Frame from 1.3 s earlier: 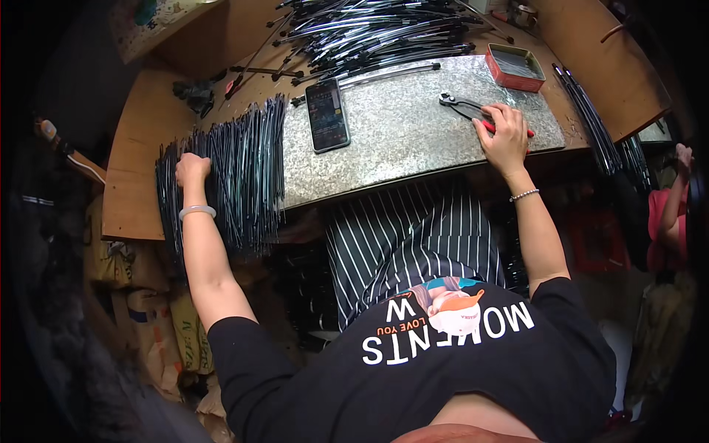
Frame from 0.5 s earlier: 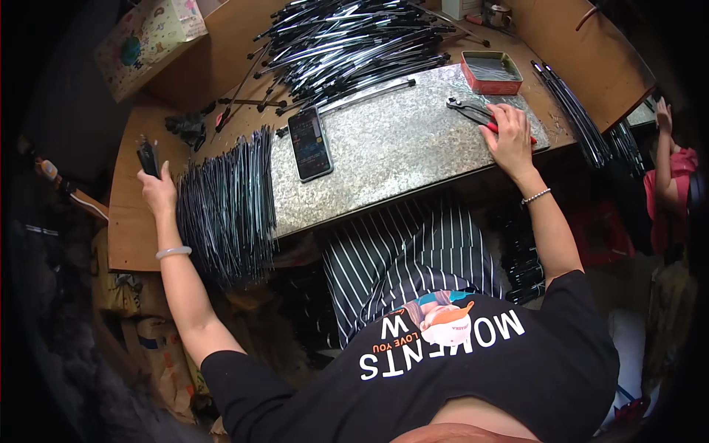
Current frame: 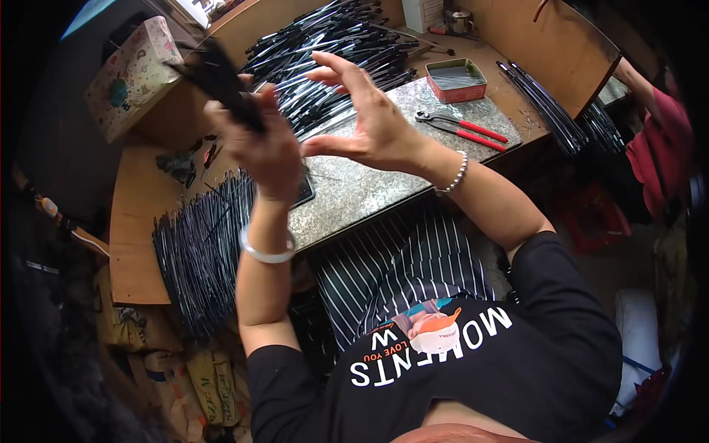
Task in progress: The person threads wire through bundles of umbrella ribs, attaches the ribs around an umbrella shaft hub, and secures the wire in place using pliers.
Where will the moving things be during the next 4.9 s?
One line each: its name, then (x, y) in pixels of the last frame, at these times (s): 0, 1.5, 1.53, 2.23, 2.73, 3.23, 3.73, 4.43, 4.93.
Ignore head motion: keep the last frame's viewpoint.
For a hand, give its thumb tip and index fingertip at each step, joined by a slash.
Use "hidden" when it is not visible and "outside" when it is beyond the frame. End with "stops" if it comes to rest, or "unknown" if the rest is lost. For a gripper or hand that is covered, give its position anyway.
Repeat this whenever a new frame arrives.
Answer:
bundle of black umbrella ribs: (230, 91) (394, 203) (396, 203) (399, 198) (386, 161) (390, 138) (411, 129) (355, 181) (378, 174)
left hand: (265, 87)/(249, 87) (414, 240)/(425, 257) (414, 242)/(425, 261) (426, 255)/(433, 278) (444, 278)/(448, 277) (341, 192)/(312, 160) (334, 209)/(295, 173) (371, 176)/(269, 122) (353, 123)/(319, 79)
right hand: (305, 142)/(316, 59) (422, 158)/(425, 138) (426, 160)/(429, 142) (430, 220)/(433, 228) (434, 215)/(427, 202) (468, 214)/(445, 201) (498, 214)/(474, 198) (447, 257)/(429, 228) (432, 245)/(406, 224)

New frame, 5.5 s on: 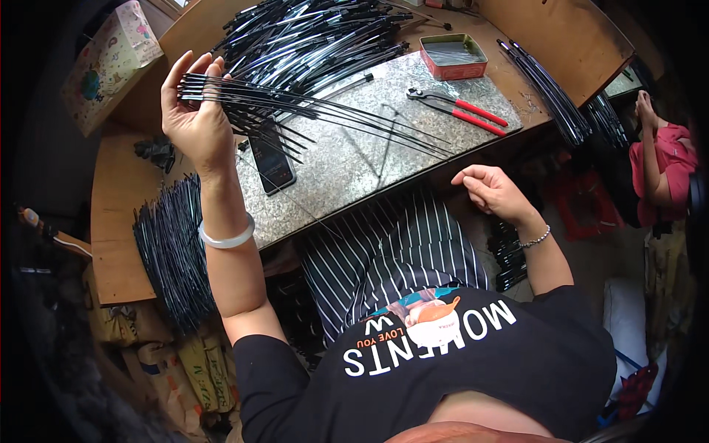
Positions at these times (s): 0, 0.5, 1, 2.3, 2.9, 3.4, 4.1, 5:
bundle of black umbrella ribs: (294, 111) (365, 134) (370, 146) (386, 149) (389, 141) (393, 138) stops
left hand: (220, 66)/(191, 51) (337, 73)/(303, 49) (344, 82)/(287, 34) (383, 131)/(385, 123) (389, 145)/(388, 125) (397, 151)/(416, 138) (392, 147)/(424, 132) (394, 147)/(422, 133)
right hand: (464, 181)/(454, 189) (428, 176)/(404, 173) (436, 180)/(414, 187) (432, 204)/(430, 196) (380, 151)/(374, 138) (390, 144)/(378, 134) (452, 54)/(452, 52) (441, 151)/(429, 153)

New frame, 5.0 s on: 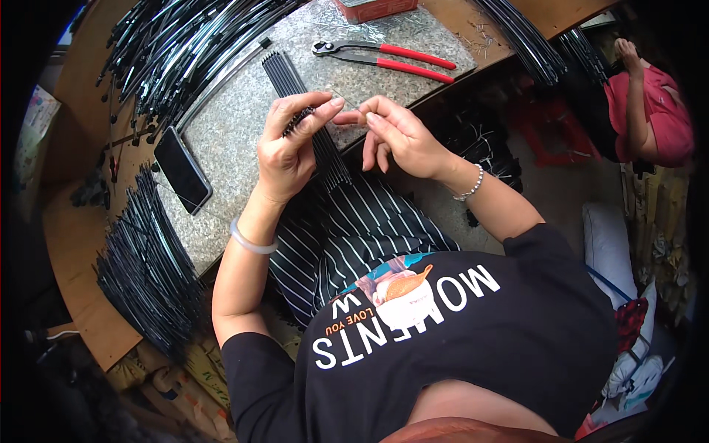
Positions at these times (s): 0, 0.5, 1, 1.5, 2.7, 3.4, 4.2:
bundle of black umbrella ribs: (308, 122) (303, 124) (304, 125) (303, 126) (302, 130) (300, 117) (339, 150)
straight metal threading pin: (350, 112) (349, 98) (340, 113) (324, 123) (301, 139) (296, 163) (393, 179)
left hand: (310, 126)/(339, 104) (309, 123)/(337, 106) (307, 125)/(338, 109) (308, 130)/(338, 113) (312, 135)/(336, 125) (328, 162)/(330, 146) (357, 189)/(360, 134)
right hand: (370, 117)/(356, 121) (375, 105)/(364, 100) (368, 109)/(359, 99) (357, 112)/(349, 103) (342, 129)/(322, 122) (325, 153)/(303, 144) outside

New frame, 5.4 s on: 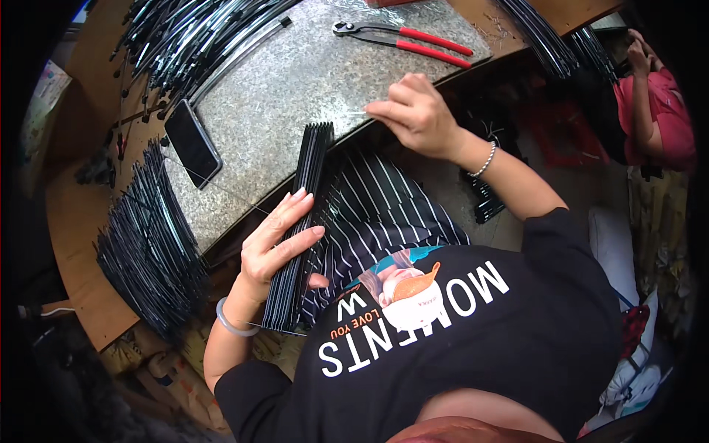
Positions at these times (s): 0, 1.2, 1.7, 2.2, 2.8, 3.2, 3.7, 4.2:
bundle of black umbrella ribs: (299, 227) (302, 225) (301, 227) (310, 232) (312, 229) (317, 229) (291, 153) (333, 79)
thin binding wire: (352, 112) (341, 124) (341, 126) (331, 134) (330, 134) (327, 134) hidden hidden
left hand: (332, 283)/(321, 227) (328, 277)/(322, 230) (327, 281)/(321, 233) (332, 292)/(332, 244) (332, 287)/(332, 244) (334, 289)/(336, 247) (339, 172)/(348, 140) (250, 17)/(239, 6)
right hand: (381, 111)/(373, 105) (371, 130)/(360, 122) (370, 131)/(359, 124) (361, 139)/(348, 132) (362, 138)/(348, 129) (363, 138)/(341, 125) (328, 222)/(300, 190) (326, 106)/(320, 110)

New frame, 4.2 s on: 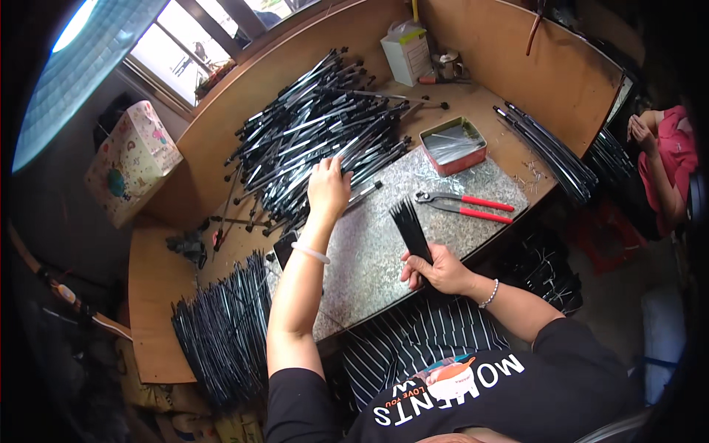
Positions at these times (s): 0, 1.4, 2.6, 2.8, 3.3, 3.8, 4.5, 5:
bundle of black umbrella ribs: (414, 238) (414, 248) (410, 254) (385, 285) (384, 305) (374, 308) (365, 301) (360, 307)
thin binding wire: hidden hidden hidden (339, 272) (328, 287) (311, 297) (307, 288) (302, 295)
metal umbrella shaft with black hub: hidden hidden (293, 342) (315, 350) (343, 338) (338, 338) (354, 327) (350, 333)
left hand: (349, 171)/(340, 159) (343, 94)/(341, 95) (199, 298)/(201, 258) (263, 309)/(260, 275) (290, 303)/(291, 265) (291, 308)/(278, 270) (312, 296)/(298, 263) (307, 302)/(303, 270)
right hand: (409, 260)/(403, 261) (409, 271)/(404, 269) (404, 269)/(396, 265) (381, 306)/(374, 299) (376, 321)/(369, 317) (371, 323)/(363, 321) (364, 314)/(358, 315) (352, 317)/(355, 308)

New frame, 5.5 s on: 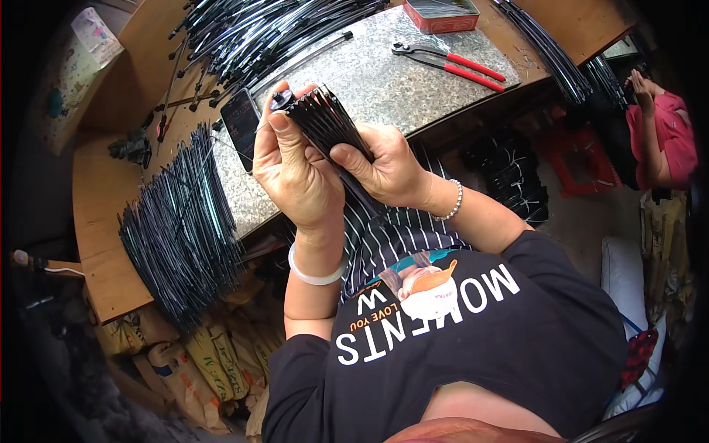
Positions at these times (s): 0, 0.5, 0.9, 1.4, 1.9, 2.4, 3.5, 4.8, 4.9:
left hand: (278, 114)/(281, 83) (278, 122)/(272, 93) (279, 121)/(280, 90) (270, 121)/(292, 88) (259, 125)/(290, 88) (264, 128)/(292, 93) (274, 140)/(294, 97) (298, 130)/(291, 101) (299, 130)/(293, 99)
right hand: (331, 153)/(324, 143) (330, 162)/(322, 153) (335, 153)/(325, 145) (334, 141)/(316, 134) (335, 151)/(324, 145) (338, 145)/(317, 143) (337, 151)/(327, 148) (341, 146)/(342, 143) (340, 146)/(341, 143)

